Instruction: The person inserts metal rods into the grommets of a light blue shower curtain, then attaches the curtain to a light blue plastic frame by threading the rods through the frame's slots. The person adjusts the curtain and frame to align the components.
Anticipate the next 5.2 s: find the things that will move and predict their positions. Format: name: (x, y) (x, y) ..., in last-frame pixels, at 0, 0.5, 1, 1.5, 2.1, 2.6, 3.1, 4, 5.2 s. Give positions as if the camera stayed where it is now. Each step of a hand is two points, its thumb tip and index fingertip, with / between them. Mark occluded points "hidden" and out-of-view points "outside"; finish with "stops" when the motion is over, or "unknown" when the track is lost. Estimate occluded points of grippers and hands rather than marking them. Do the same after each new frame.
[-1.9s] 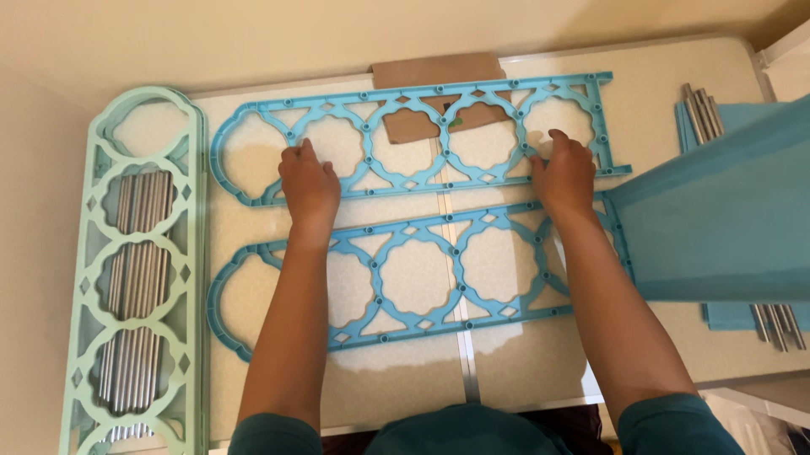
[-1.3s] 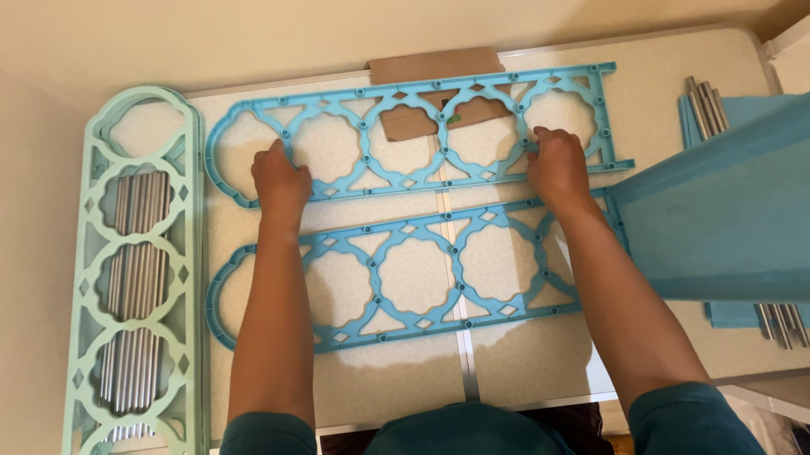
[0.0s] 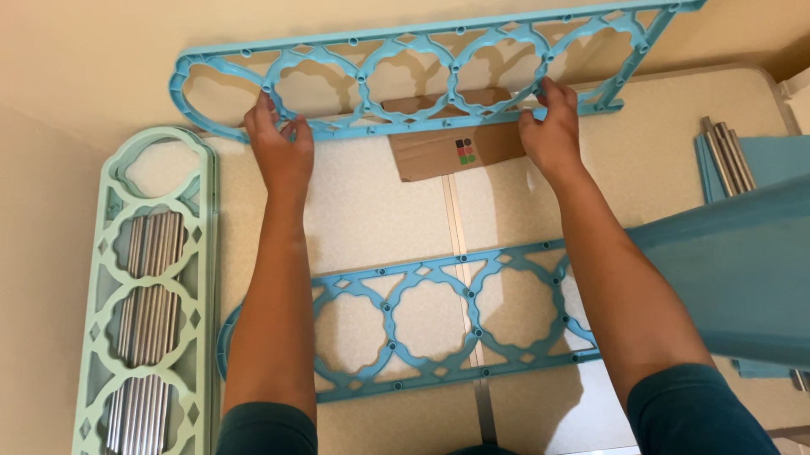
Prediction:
light blue plastic lattice frame: (418, 76) (415, 69) (398, 98) stops
light blue plastic lattice frame: (430, 322) (430, 322) (430, 322) (421, 329) (418, 323) (432, 361) (432, 405) (427, 416) (426, 406)
light blue fabric sheet on rods: (740, 276) (740, 276) (740, 276) (740, 276) outside (772, 239) (713, 290) (700, 280) (694, 280)
left hand: (301, 120)/(268, 89) (318, 127)/(272, 90) (405, 216)/(396, 181) (432, 399)/(432, 368) (414, 422)/(424, 409) outside/(417, 452) outside outside outside
right hand: (527, 113)/(544, 78) (513, 124)/(549, 65) (510, 192)/(534, 149) (570, 343)/(569, 326) (658, 384)/(685, 369) (761, 426)/(762, 421) outside/(792, 429) outside/(779, 424) outside/(779, 423)

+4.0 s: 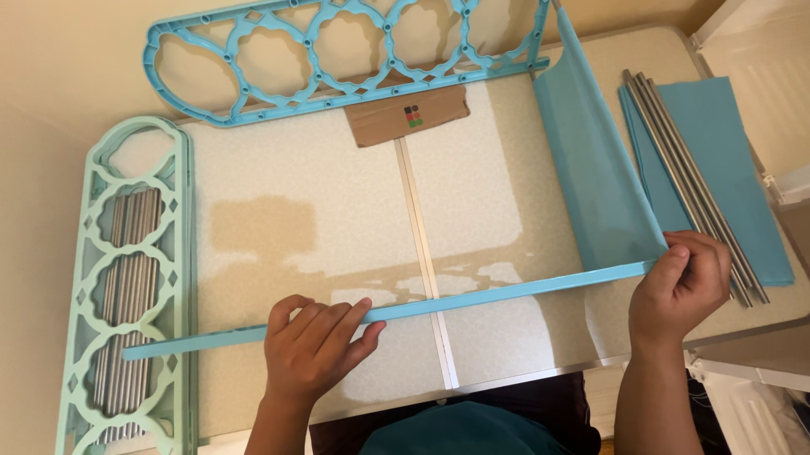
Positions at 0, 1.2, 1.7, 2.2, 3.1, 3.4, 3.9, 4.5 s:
light blue plastic lattice frame: (395, 311) (394, 303) (393, 301) (393, 304) (391, 298) (391, 291) (386, 275) (385, 263)
light blue fabric sheet on rods: (595, 152) (592, 153) (596, 155) (595, 156) (589, 151) (586, 145) (584, 134) (583, 129)
left hand: (380, 317)/(363, 304) (379, 307)/(364, 292) (378, 307)/(362, 292) (374, 309)/(360, 295) (374, 304)/(360, 288) (374, 298)/(358, 282) (369, 280)/(355, 265) (373, 261)/(354, 243)
right hand: (680, 246)/(662, 247) (680, 246)/(663, 247) (682, 247)/(664, 249) (679, 248)/(662, 247) (674, 241)/(657, 242) (670, 231)/(654, 233) (664, 215)/(651, 211) (658, 205)/(647, 203)

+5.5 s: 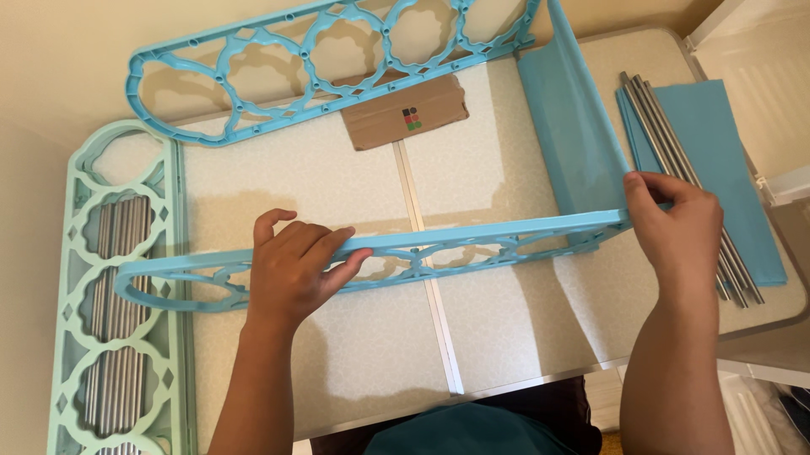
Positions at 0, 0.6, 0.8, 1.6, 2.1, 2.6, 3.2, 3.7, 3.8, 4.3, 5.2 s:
light blue plastic lattice frame: (382, 260) (375, 253) (378, 250) (376, 245) (372, 244) (369, 244) (365, 263) (366, 274) (366, 276) (370, 267) (382, 283)
light blue fabric sheet on rods: (572, 126) (569, 121) (572, 124) (574, 123) (577, 129) (579, 135) (582, 131) (588, 138) (586, 140) (594, 142) (587, 151)
left hand: (367, 252)/(349, 235) (355, 118)/(326, 54) (350, 85)/(325, 13) (339, 48)/outside (341, 56)/outside (343, 74)/outside (343, 74)/outside (342, 74)/outside (344, 73)/outside (444, 254)/(442, 195) (442, 293)/(452, 264)
right hand: (632, 178)/(637, 174) (619, 173)/(626, 163) (616, 178)/(626, 157) (610, 171)/(620, 144) (608, 182)/(618, 154) (604, 188)/(615, 158) (605, 190)/(615, 159) (608, 201)/(621, 169) (607, 204)/(618, 173) (619, 198)/(633, 167) (622, 197)/(632, 167)

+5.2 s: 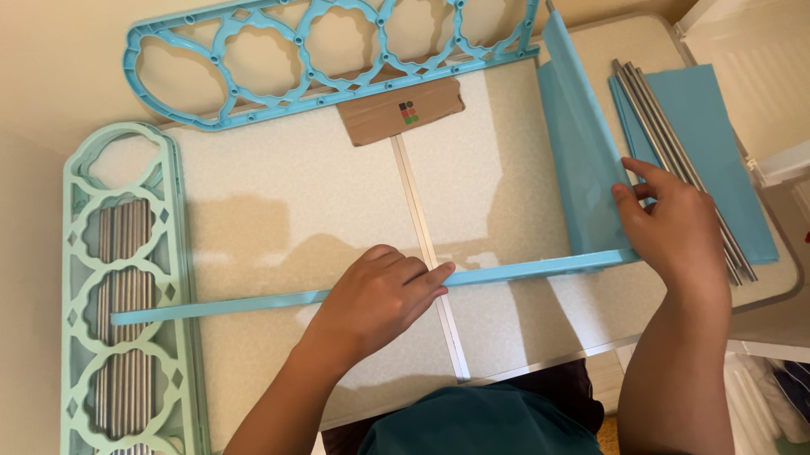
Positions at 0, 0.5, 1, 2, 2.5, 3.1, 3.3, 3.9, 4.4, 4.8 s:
light blue plastic lattice frame: (380, 288) (379, 291) (375, 291) (371, 276) (375, 259) (370, 246) (369, 246) (368, 243) stops
light blue fabric sheet on rods: (582, 145) (579, 143) (575, 139) (574, 127) (572, 117) (567, 111) (562, 110) (563, 108) (570, 114) (570, 116)
left hand: (443, 297)/(452, 267) (443, 298)/(450, 269) (442, 297)/(446, 268) (442, 276)/(444, 249) (368, 112)/(324, 38) (352, 81)/(315, 10) (347, 76)/(319, 7) (342, 72)/(319, 0) stops
right hand: (618, 191)/(627, 161) (615, 188)/(623, 157) (613, 187)/(619, 157) (612, 168)/(619, 137) (610, 154)/(617, 125) (607, 153)/(614, 124) (604, 152)/(612, 130) (603, 151)/(612, 131) (583, 104)/(599, 64) (571, 51)/(581, 45)

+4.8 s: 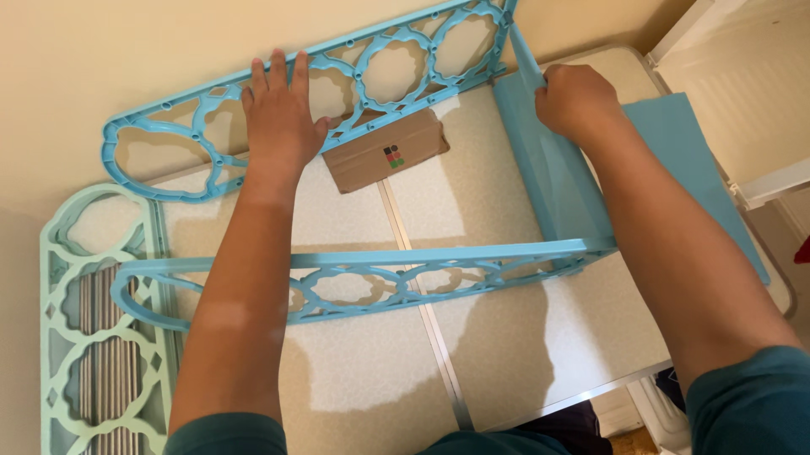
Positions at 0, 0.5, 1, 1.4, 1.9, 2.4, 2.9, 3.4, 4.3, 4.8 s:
light blue plastic lattice frame: (361, 281) (363, 280) (361, 277) (365, 297) (365, 297) (363, 297) (365, 298) (369, 298) stops
left hand: (326, 124)/(299, 53) (324, 120)/(298, 52) (335, 113)/(308, 47) (334, 93)/(345, 33) (324, 92)/(336, 37) (328, 93)/(340, 39) (337, 95)/(343, 42) (338, 98)/(342, 41) (330, 98)/(336, 40) (329, 107)/(337, 46)
right hand: (543, 92)/(553, 85) (551, 94)/(559, 82) (550, 91)/(557, 81) (540, 90)/(550, 78) (552, 84)/(559, 75) (550, 84)/(557, 74) (550, 82)/(556, 72) (561, 49)/(584, 27) (544, 185)/(537, 187) (541, 191)/(534, 191)

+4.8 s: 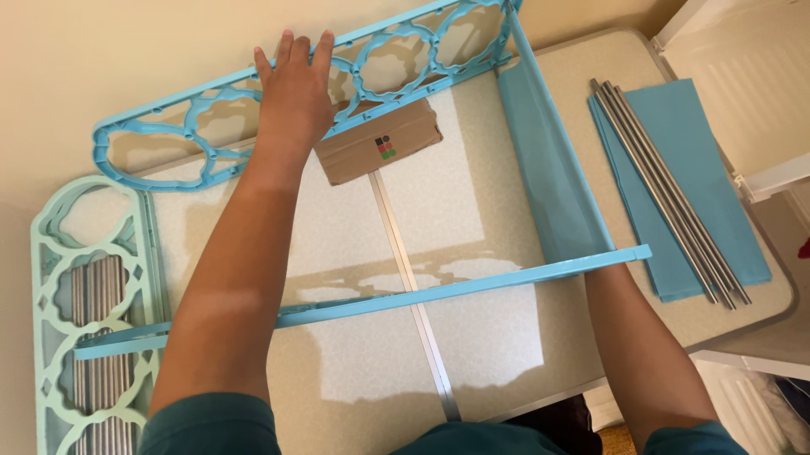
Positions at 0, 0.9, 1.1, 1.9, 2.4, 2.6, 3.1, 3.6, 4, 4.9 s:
light blue plastic lattice frame: (319, 91) (323, 97) (324, 106) stops
light blue plastic lattice frame: (367, 302) (360, 324) (360, 336) (368, 352) stops
light blue fabric sheet on rods: (552, 152) (558, 180) (561, 195) (569, 226) (559, 220) (556, 223) stops
left hand: (319, 99)/(325, 34) (298, 85)/(318, 48) (295, 92)/(317, 55) (358, 111)/(376, 47) (396, 105)/(412, 42) (395, 101)/(413, 38) (399, 101)/(416, 38) (401, 106)/(414, 49) (399, 108)/(415, 53) (386, 105)/(415, 54)
right hand: (544, 184)/(537, 183) (546, 205)/(535, 202) (548, 224)/(536, 220) (572, 240)/(560, 232) (547, 179)/(541, 176) (544, 178)/(540, 175) (538, 171)/(535, 169) stops

